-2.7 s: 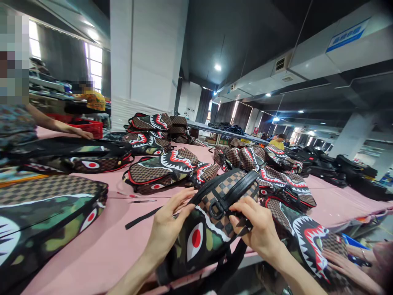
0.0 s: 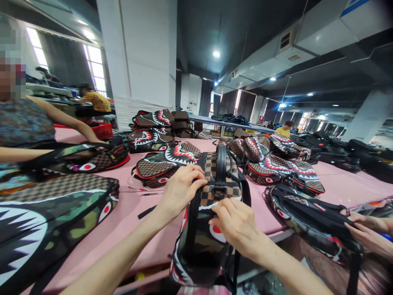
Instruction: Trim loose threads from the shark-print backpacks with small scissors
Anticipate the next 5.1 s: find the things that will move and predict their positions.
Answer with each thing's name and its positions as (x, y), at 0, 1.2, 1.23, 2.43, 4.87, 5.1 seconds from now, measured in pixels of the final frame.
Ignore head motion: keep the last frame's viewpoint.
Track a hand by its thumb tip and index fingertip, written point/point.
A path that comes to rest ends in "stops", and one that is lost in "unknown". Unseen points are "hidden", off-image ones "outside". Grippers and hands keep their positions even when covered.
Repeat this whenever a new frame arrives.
checkered camo shark-print backpack: (209, 223) (207, 193) (210, 194) (213, 210) (219, 215) (221, 211)
small black thread snips: hidden (249, 177) (248, 178) (261, 172) (290, 180) (260, 217)
right hand: (214, 220)/(217, 215) (241, 174)/(243, 175) (241, 174)/(243, 176) (250, 164)/(240, 163) (271, 178)/(270, 189) (249, 220)/(248, 220)

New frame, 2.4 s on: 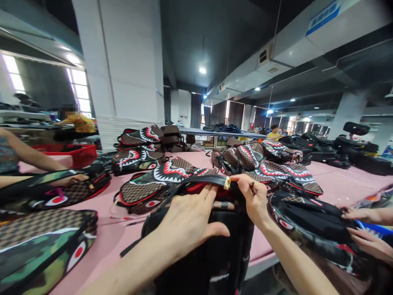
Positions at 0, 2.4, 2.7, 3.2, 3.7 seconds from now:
checkered camo shark-print backpack: (200, 244) (208, 249) (210, 243) (215, 230) (220, 239)
small black thread snips: (252, 188) (284, 192) (257, 241) (272, 216) (253, 197)
left hand: (224, 225)/(217, 191) (225, 239)/(222, 231) unknown
right hand: (238, 181)/(228, 180) (264, 193)/(264, 205) (245, 248)/(244, 247) (258, 209)/(255, 200) (247, 190)/(238, 193)

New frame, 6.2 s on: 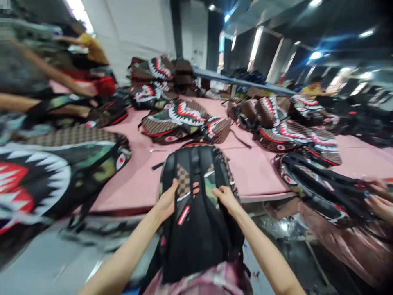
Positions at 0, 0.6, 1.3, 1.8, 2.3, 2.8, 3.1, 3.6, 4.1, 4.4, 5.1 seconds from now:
checkered camo shark-print backpack: (196, 211) (194, 202) (193, 201) (192, 201) (191, 202) (191, 204) (194, 202) (193, 203) (191, 204) stops
small black thread snips: hidden (218, 185) (194, 215) (199, 213) (236, 219) (266, 223) (261, 217) (221, 203) (225, 205) (225, 203) (228, 203)
left hand: (178, 182)/(191, 183) (171, 181)/(188, 182) (177, 206)/(191, 208) (175, 205)/(192, 207) (171, 205)/(191, 205) (170, 216)/(187, 214) (170, 216)/(189, 214) (172, 217)/(189, 214) (172, 221)/(186, 219) (172, 220)/(187, 218) (198, 223)/(194, 211)
right hand: (210, 191)/(216, 196) (210, 184)/(212, 188) (190, 215)/(186, 218) (193, 215)/(191, 213) (201, 245)/(206, 254) (263, 225)/(264, 221) (255, 216)/(256, 219) (214, 205)/(216, 198) (216, 211)/(218, 211) (217, 211)/(215, 208) (218, 210)/(217, 207)

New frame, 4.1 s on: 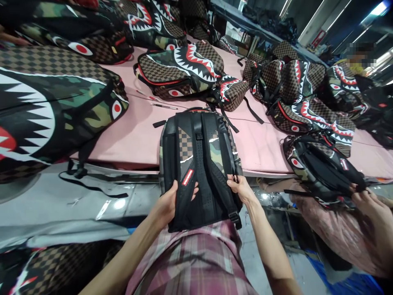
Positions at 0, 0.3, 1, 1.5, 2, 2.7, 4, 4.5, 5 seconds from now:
checkered camo shark-print backpack: (200, 170) (198, 168) (200, 169) (200, 167) (200, 167) (201, 156) (203, 155) (205, 154) (206, 155)
small black thread snips: (235, 178) (235, 175) (238, 176) (240, 175) (238, 178) (237, 139) (230, 172) (232, 148) (222, 134)
left hand: (179, 182)/(193, 181) (180, 180)/(194, 181) (207, 189)/(203, 177) (226, 186)/(224, 176) (227, 188)/(225, 179) (188, 101)/(189, 105) (210, 129)/(212, 131) (213, 129)/(213, 135) (211, 126)/(211, 130)
right hand: (226, 181)/(227, 181) (226, 181)/(223, 177) (228, 181)/(226, 177) (229, 181)/(225, 178) (226, 186)/(224, 178) (229, 141)/(230, 144) (225, 173)/(222, 170) (230, 149)/(229, 144) (222, 133)/(220, 132)

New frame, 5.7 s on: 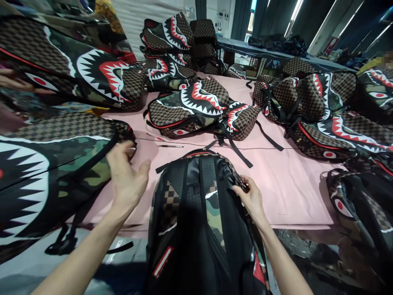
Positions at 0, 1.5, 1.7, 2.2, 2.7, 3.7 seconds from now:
checkered camo shark-print backpack: (203, 229) (190, 225) (191, 225) (190, 225) (190, 223) (188, 222)
small black thread snips: (244, 187) (183, 175) (181, 176) (180, 176) (187, 173) (178, 174)
left hand: (160, 165)/(151, 153) (180, 210)/(187, 205) (181, 210)/(187, 206) (180, 209)/(188, 203) (167, 184)/(165, 178) (166, 170)/(164, 178)
right hand: (234, 185)/(237, 178) (183, 176)/(183, 175) (182, 176)/(182, 174) (180, 177)/(179, 175) (181, 176)/(182, 171) (179, 175)/(180, 173)

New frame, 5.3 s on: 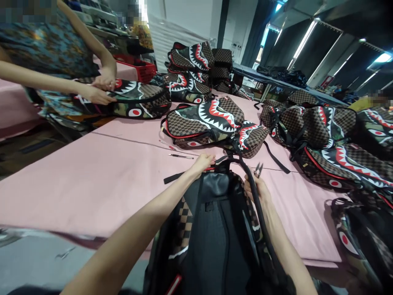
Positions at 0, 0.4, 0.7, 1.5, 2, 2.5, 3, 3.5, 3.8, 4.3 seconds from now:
checkered camo shark-print backpack: (212, 236) (214, 223) (214, 223) (222, 240) (217, 259) (214, 252) (210, 273) (213, 274) (208, 283) outside
small black thread snips: (259, 170) (251, 163) (260, 176) (270, 193) (273, 195) (273, 195) (273, 215) (222, 193) (224, 244) outside
left hand: (215, 154)/(217, 156) (239, 153)/(239, 159) (245, 159)/(234, 164) (231, 175)/(227, 159) unknown
right hand: (246, 172)/(244, 170) (243, 168)/(244, 170) (256, 177)/(253, 187) (262, 195)/(259, 198) (264, 197)/(260, 199) (262, 199)/(258, 201) (266, 215)/(263, 205) (226, 192)/(225, 191) (225, 229)/(224, 233) (227, 272)/(236, 279)

